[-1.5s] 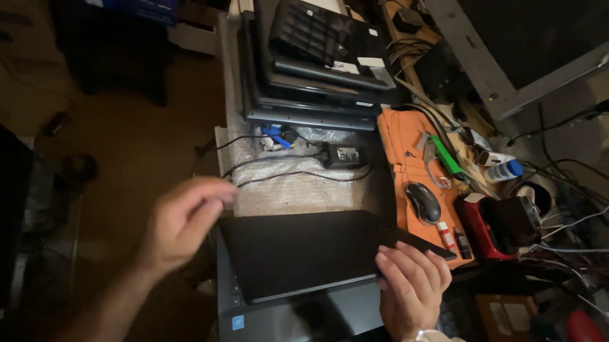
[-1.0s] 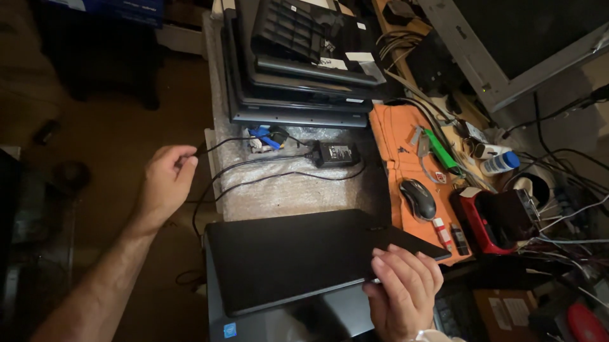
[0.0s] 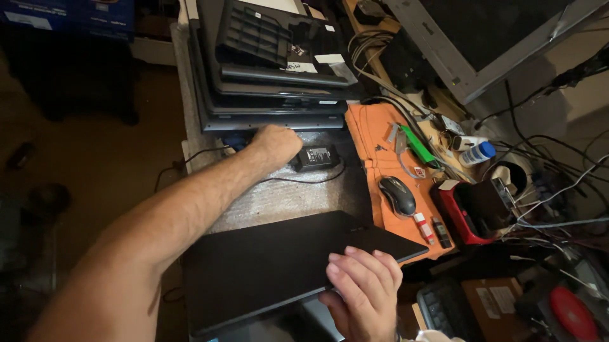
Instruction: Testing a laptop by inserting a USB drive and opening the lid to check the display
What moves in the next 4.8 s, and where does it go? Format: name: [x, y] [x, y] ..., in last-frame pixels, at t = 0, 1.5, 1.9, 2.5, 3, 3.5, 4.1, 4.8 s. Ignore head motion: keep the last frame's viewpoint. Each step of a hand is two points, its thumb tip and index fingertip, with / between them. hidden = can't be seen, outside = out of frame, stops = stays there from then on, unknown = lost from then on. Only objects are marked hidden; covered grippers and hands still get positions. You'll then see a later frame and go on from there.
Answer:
black Acer laptop: [285, 280] [269, 292] [269, 292] [264, 282] [272, 280] [271, 283] [262, 284] [266, 284]
charger cable with grey plug: hidden [83, 339] [98, 320] outside outside outside outside [128, 341]
left hand: [284, 154]/[284, 157] [102, 329]/[103, 319] [124, 310]/[123, 305] [122, 341]/outside [130, 341]/outside [123, 341]/outside outside [154, 336]/outside

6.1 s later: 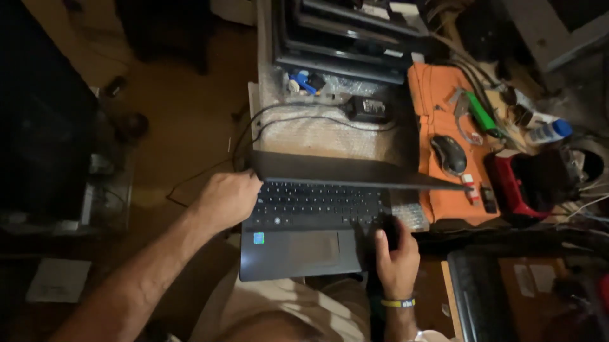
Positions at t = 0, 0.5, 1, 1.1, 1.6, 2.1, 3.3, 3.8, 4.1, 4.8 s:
black Acer laptop: [319, 209] [332, 223] [336, 229] [337, 230] [342, 236] [341, 235] [339, 233] [340, 237] [352, 268] [354, 268]
left hand: [249, 189]/[256, 186] [259, 194]/[274, 172] [263, 202]/[277, 177] [263, 203]/[278, 178] [269, 213]/[283, 190] [268, 208]/[282, 189] [267, 208]/[282, 182] [264, 224]/[272, 202] [264, 221]/[265, 193] [282, 227]/[297, 216]
right hand: [381, 233]/[396, 218] [375, 236]/[397, 222] [374, 238]/[396, 226] [373, 238]/[396, 226] [376, 240]/[397, 228] [376, 241]/[397, 229] [374, 240]/[397, 226] [382, 245]/[401, 227] [411, 245]/[438, 230] [424, 221]/[425, 206]

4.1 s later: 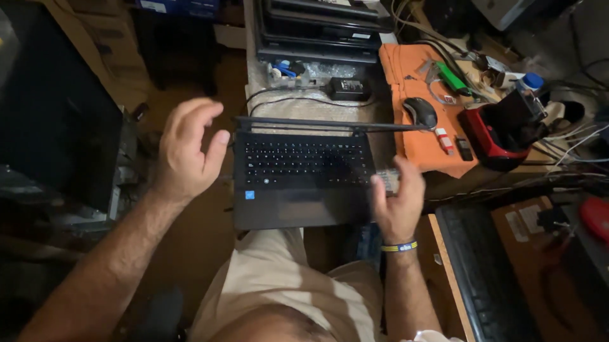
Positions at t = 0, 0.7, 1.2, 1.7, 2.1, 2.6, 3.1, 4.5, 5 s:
black Acer laptop: [304, 171] [306, 170] [309, 173] [301, 175] [301, 174] [300, 170] [310, 125] [297, 148] [301, 151]
left hand: [225, 129]/[223, 105] [243, 140]/[255, 131] [243, 207]/[252, 191] [239, 228]/[249, 216] [241, 229]/[249, 211] [243, 205]/[253, 180] [242, 153]/[243, 122] [244, 104]/[232, 115] [266, 123]/[249, 123]
right hand: [374, 176]/[396, 157] [376, 145]/[376, 132] [362, 199]/[362, 186] [349, 219]/[349, 206] [346, 219]/[348, 203] [371, 212]/[372, 193] [396, 142]/[405, 125] [352, 116]/[365, 125] [341, 133]/[357, 136]

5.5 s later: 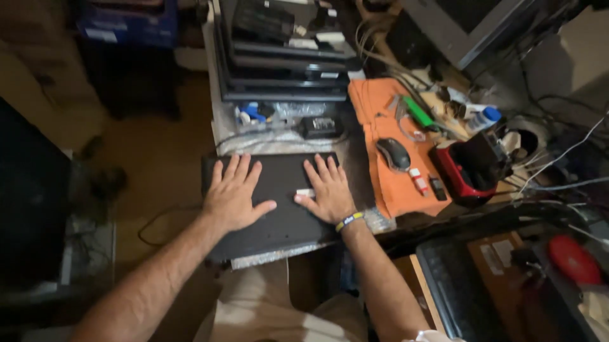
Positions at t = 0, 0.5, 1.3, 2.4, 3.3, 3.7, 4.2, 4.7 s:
long black laptop battery: [288, 51] [288, 51] [281, 53] [283, 224] [285, 266] [281, 260] [279, 255] [285, 253]
left hand: [270, 198]/[248, 174] [262, 159]/[250, 127] [242, 57]/[242, 41] [223, 236]/[226, 231] [233, 281]/[236, 275] [236, 279]/[234, 265] [233, 272]/[232, 258] [232, 271]/[232, 261]
right hand: [301, 190]/[318, 171] [308, 159]/[318, 129] [322, 65]/[319, 47] [335, 219]/[339, 205] [332, 262]/[335, 254] [327, 259]/[329, 245] [325, 256]/[327, 240] [332, 252]/[347, 241]

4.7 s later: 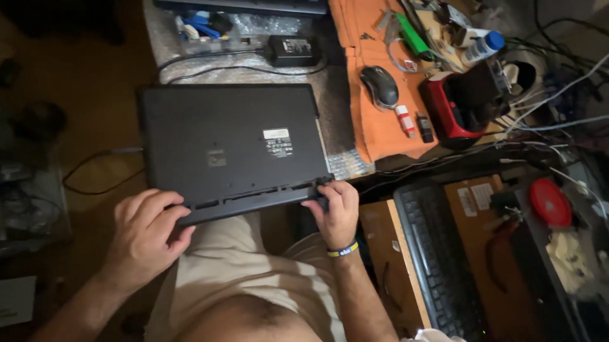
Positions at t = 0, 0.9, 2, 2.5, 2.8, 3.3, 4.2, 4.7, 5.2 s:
left hand: [187, 224]/[186, 214] [189, 226]/[186, 216] [192, 230]/[181, 197] [189, 234]/[185, 217] [189, 229]/[182, 218] [192, 223]/[183, 209] [198, 217]/[175, 182] [198, 218]/[174, 182] [173, 189]/[142, 168]
right hand: [304, 199]/[321, 187] [315, 197]/[326, 194] [308, 198]/[318, 180] [305, 201]/[313, 184] [305, 201]/[313, 183] [306, 199]/[314, 182] [310, 198]/[325, 160] [308, 199]/[325, 159] [306, 151]/[329, 131]

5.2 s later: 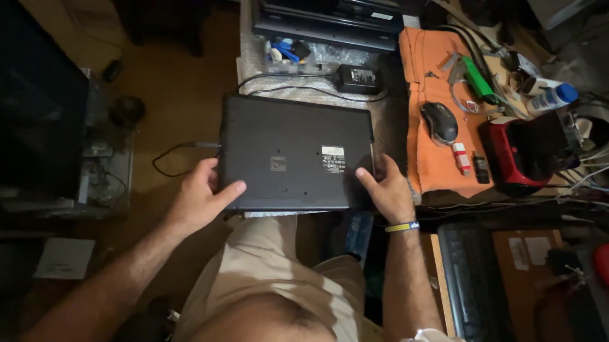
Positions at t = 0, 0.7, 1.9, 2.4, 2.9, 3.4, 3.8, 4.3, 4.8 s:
black Acer laptop: [297, 155] [296, 156] [312, 121] [310, 148] [297, 185] [299, 178] [308, 157] [302, 159] [290, 163]
left hand: [238, 184]/[215, 162] [220, 171]/[219, 172] [221, 129]/[212, 113] [210, 158]/[204, 146] [213, 201]/[227, 196] [218, 203]/[227, 184] [237, 179]/[243, 164] [233, 187]/[235, 181] [210, 176]/[212, 159]
right hand: [358, 171]/[382, 157] [358, 154]/[374, 156] [373, 137]/[399, 123] [391, 166]/[414, 146] [365, 220]/[397, 197] [384, 220]/[391, 197] [387, 193]/[395, 175] [371, 203]/[390, 183] [360, 229]/[377, 210]

